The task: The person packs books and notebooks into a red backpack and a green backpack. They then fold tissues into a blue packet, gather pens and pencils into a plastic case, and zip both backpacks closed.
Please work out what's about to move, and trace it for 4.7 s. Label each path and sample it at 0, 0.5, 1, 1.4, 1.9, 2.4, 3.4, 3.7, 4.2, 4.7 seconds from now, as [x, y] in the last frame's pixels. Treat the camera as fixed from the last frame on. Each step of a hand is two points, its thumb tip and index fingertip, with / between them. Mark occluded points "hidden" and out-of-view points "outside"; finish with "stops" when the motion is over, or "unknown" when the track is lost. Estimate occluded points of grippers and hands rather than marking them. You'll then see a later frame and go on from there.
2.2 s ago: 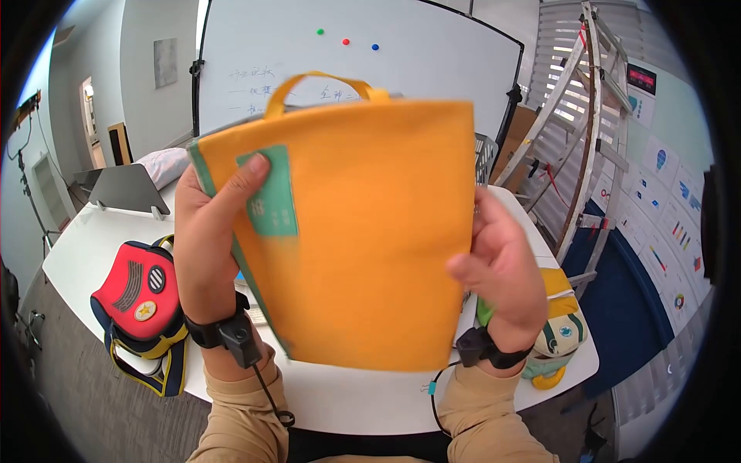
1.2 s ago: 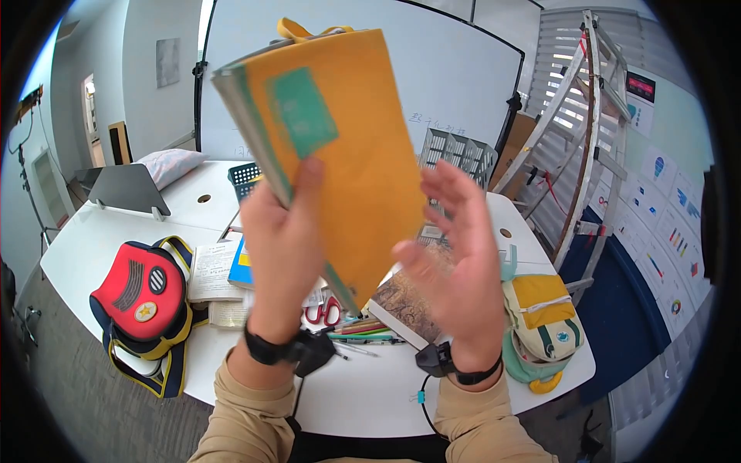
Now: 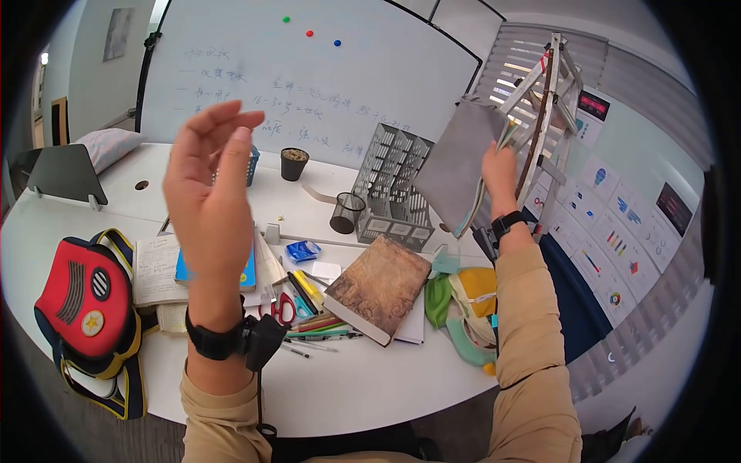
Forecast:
yellow fabric document bag: [505, 133] hidden hidden hidden hidden hidden [445, 121] [453, 141] [433, 147] [441, 155]
gray fabric document bag: [457, 164] [445, 161] [444, 152] [446, 157] [450, 169] [459, 166] [436, 159] [435, 161] [423, 170] [421, 177]
left hand: [241, 131]/[237, 107] [182, 126]/[184, 102] [186, 130]/[192, 107] [198, 131]/[203, 107] [213, 130]/[213, 107] [215, 131]/[215, 108] [219, 131]/[218, 108] [219, 129]/[218, 106] [215, 129]/[217, 109] [211, 128]/[213, 109]
right hand: [492, 140]/[493, 148] [471, 138]/[472, 142] [467, 129]/[469, 134] [473, 135]/[474, 142] [475, 147]/[473, 148] [487, 156]/[488, 155] [451, 155]/[454, 157] [446, 159]/[445, 159] [422, 172]/[426, 162] [438, 170]/[440, 163]

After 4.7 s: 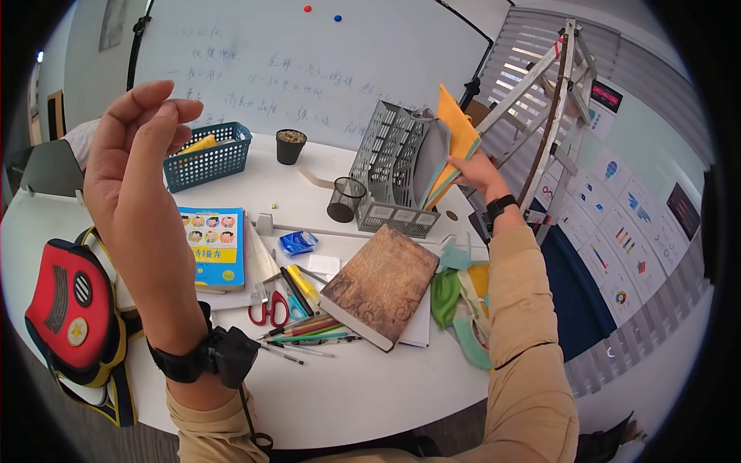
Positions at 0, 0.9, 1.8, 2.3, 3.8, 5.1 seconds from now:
yellow fabric document bag: [455, 139] [493, 125] [460, 124] [462, 149] [452, 147] [452, 147]
thick brown book: [381, 285] [381, 285] [381, 285] [381, 285] [383, 286] [411, 138]
left hand: [158, 111]/[167, 86] [146, 111]/[154, 89] [149, 113]/[155, 88] [139, 113]/[148, 92] [122, 114]/[132, 94] [278, 137]/[264, 111]
right hand: [448, 154]/[451, 147] [520, 121]/[517, 116] [466, 137]/[469, 137] [475, 149]/[479, 150] [384, 355]/[380, 305] [453, 187]/[460, 158]

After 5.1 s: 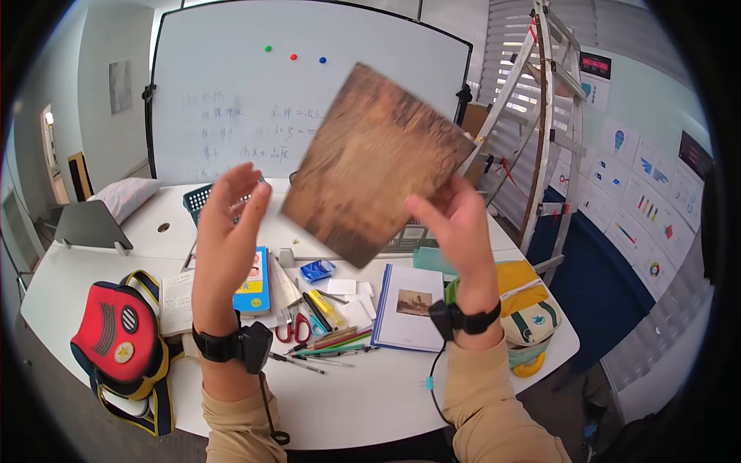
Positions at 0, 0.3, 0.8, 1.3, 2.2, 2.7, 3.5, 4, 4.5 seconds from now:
thick brown book: [376, 164] [408, 136] [393, 165] [389, 179] stops
white notebook with blue spine: [410, 307] [410, 307] [410, 307] [410, 307] [415, 308] [446, 271] [411, 157] [413, 162] [417, 166]
blue cartoon poetry book: [250, 280] [250, 280] [250, 280] [250, 280] [250, 280] [250, 280] [236, 281] stops
left hand: [261, 188]/[253, 169] [206, 178]/[205, 168] [194, 179]/[198, 171] [196, 178]/[200, 171] [230, 189]/[229, 182] [248, 256]/[242, 250] [224, 294]/[200, 284] [231, 297]/[200, 295] [231, 298]/[199, 293]
right hand: [411, 199]/[420, 172] [418, 163]/[440, 155] [394, 170]/[416, 169] [384, 181]/[405, 179] [411, 315]/[445, 295] [453, 258]/[452, 263] [409, 184]/[431, 173] [417, 189]/[426, 189] [417, 188]/[426, 192]

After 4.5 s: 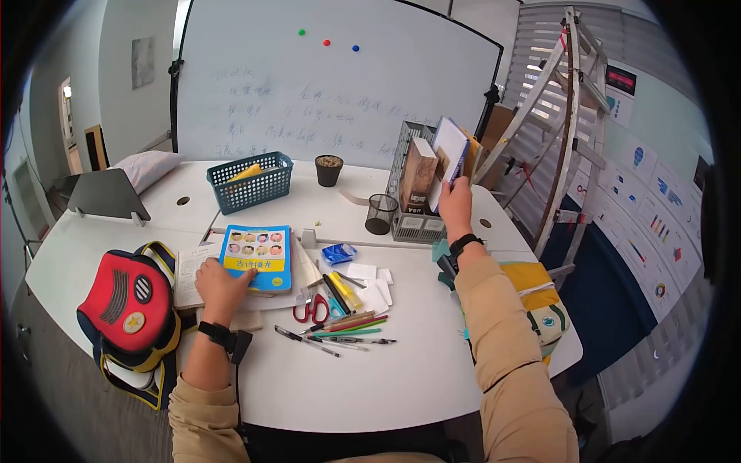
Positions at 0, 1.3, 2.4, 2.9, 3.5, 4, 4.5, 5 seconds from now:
white notebook with blue spine: [447, 160] [436, 188] stops
blue cartoon poetry book: [255, 257] [249, 260] [252, 235] [253, 236] [364, 308] [339, 345] stops
purple cartoon poetry book: hidden [279, 281] [279, 281] [279, 281] [279, 281] [267, 267] [275, 254] [385, 313]
orange and blue book: hidden hidden hidden hidden hidden hidden [261, 289] [255, 263]
left hand: [250, 275]/[218, 267] [247, 274]/[218, 264] [209, 239]/[204, 234] [215, 243]/[219, 240] [300, 279]/[304, 275] [259, 282]/[225, 270] [243, 247]/[238, 243] [252, 280]/[224, 269]
right hand: [444, 181]/[452, 186] [406, 231]/[409, 230] [435, 261]/[441, 239] [444, 265]/[444, 254] [408, 277]/[406, 274] [392, 292]/[398, 292] [394, 293]/[398, 292] [398, 283]/[397, 290]

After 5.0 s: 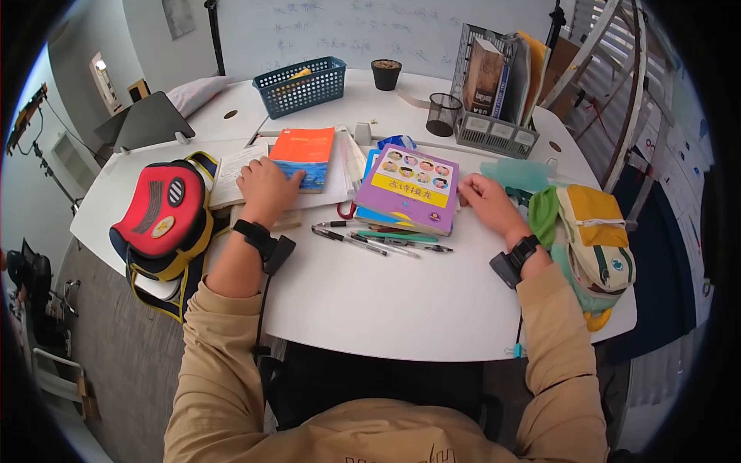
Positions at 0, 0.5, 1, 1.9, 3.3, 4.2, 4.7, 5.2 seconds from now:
orange and blue book: [300, 159] [302, 126] [360, 150] stops
translucent sleeves with white paper: [345, 168] [345, 168] [320, 168] [307, 165] [397, 183] stops
worn handwritten notebook: [233, 175] [233, 175] [233, 175] [233, 175] [280, 169] [250, 147] [268, 173] [272, 163]
left hand: [295, 176]/[266, 167] [292, 138]/[287, 141] [323, 194]/[288, 163] [286, 158]/[266, 144] [336, 192]/[298, 168] [226, 159]/[219, 153] [245, 175]/[228, 178] [240, 155]/[227, 139]

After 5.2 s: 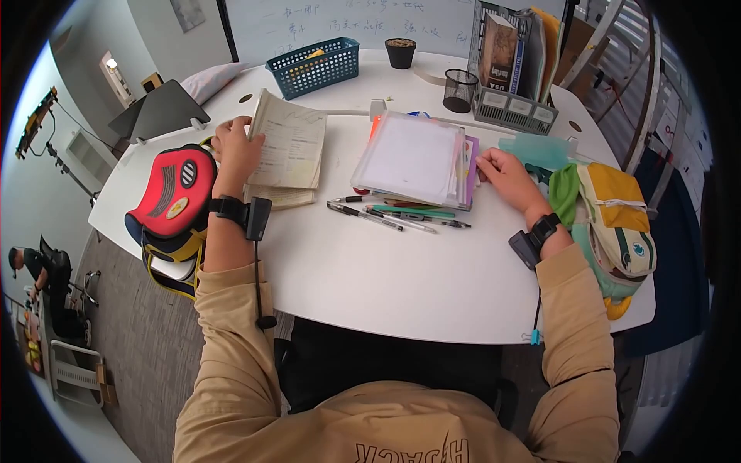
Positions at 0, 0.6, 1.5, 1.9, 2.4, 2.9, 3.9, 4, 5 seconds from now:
translucent sleeves with white paper: [412, 159] [412, 159] [412, 159] [412, 159] [412, 159] [412, 159] [412, 159] [420, 158] [296, 106]
worn handwritten notebook: [286, 141] [288, 172] [275, 134] [258, 97] [207, 88] [319, 92] [520, 102] [548, 117] [530, 156]
gray-purple spiral notebook: [290, 133] [290, 133] [290, 80] [286, 132] [250, 126] stops
left hand: [253, 135]/[240, 120] [267, 168]/[254, 172] [248, 120]/[253, 127] [243, 115]/[261, 116] [209, 99]/[223, 98] [282, 92]/[295, 91] [411, 187]/[398, 119] [403, 205]/[402, 137] [290, 139]/[296, 111]
right hand: [477, 161]/[481, 172] [477, 160]/[480, 170] [477, 160]/[480, 170] [477, 160]/[480, 171] [477, 160]/[479, 171] [477, 160]/[479, 170] [529, 129]/[530, 113] [548, 137]/[552, 123] [527, 178]/[533, 160]

